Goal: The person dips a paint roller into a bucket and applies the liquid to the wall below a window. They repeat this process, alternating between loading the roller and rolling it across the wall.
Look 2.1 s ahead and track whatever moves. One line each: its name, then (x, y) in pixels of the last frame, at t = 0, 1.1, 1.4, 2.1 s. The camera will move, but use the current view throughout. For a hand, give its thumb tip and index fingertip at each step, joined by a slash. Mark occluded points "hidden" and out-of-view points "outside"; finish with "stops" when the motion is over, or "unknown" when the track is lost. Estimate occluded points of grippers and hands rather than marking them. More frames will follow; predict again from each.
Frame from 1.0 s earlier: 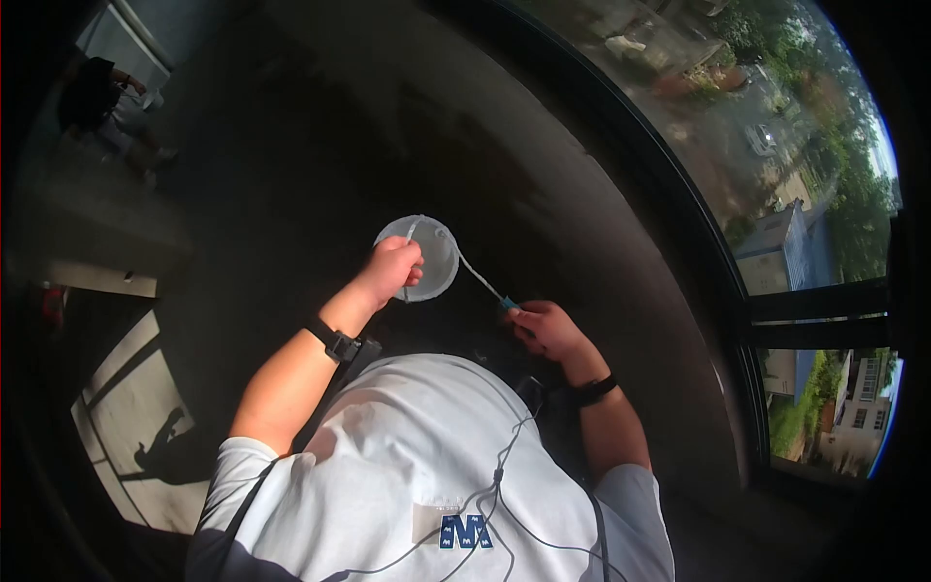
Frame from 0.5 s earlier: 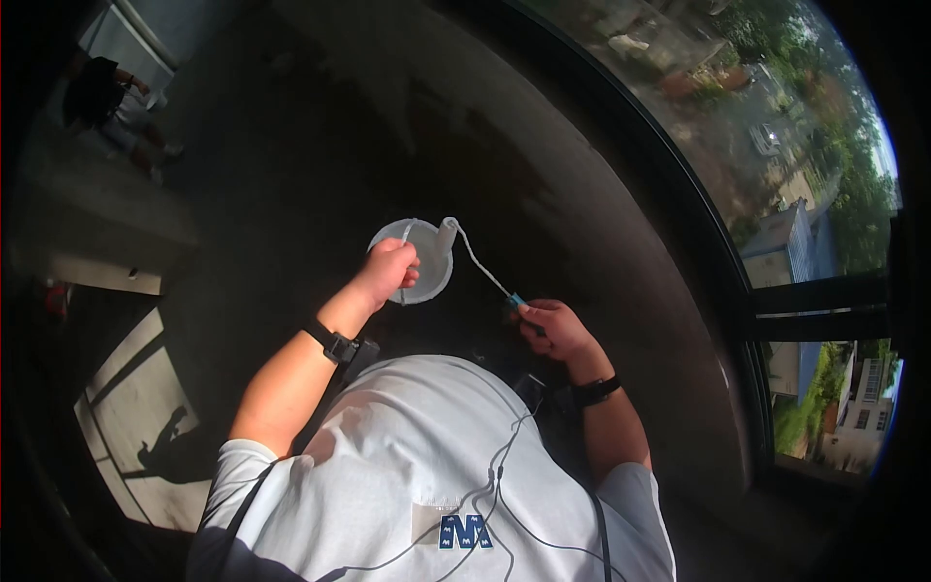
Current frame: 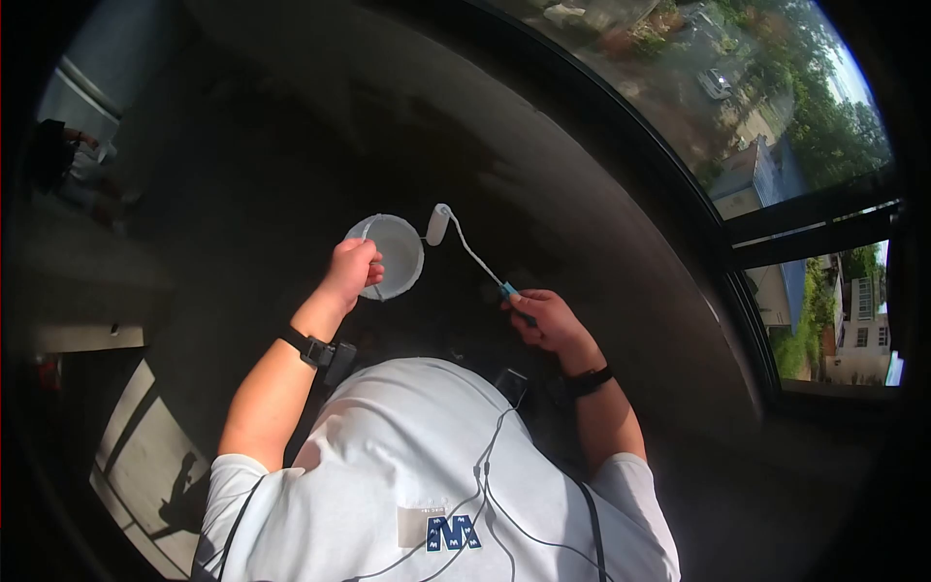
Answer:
small white plastic bucket: (386, 256) (339, 303) (331, 340) (355, 313)
paint roller with blue handle: (477, 260) (667, 190) (604, 199) (566, 193)
left hand: (372, 247)/(377, 245) (320, 300)/(323, 305) (304, 338)/(307, 342) (316, 345)/(318, 356)
right hand: (518, 295)/(511, 308) (669, 210)/(669, 214) (608, 235)/(610, 235) (575, 217)/(573, 215)

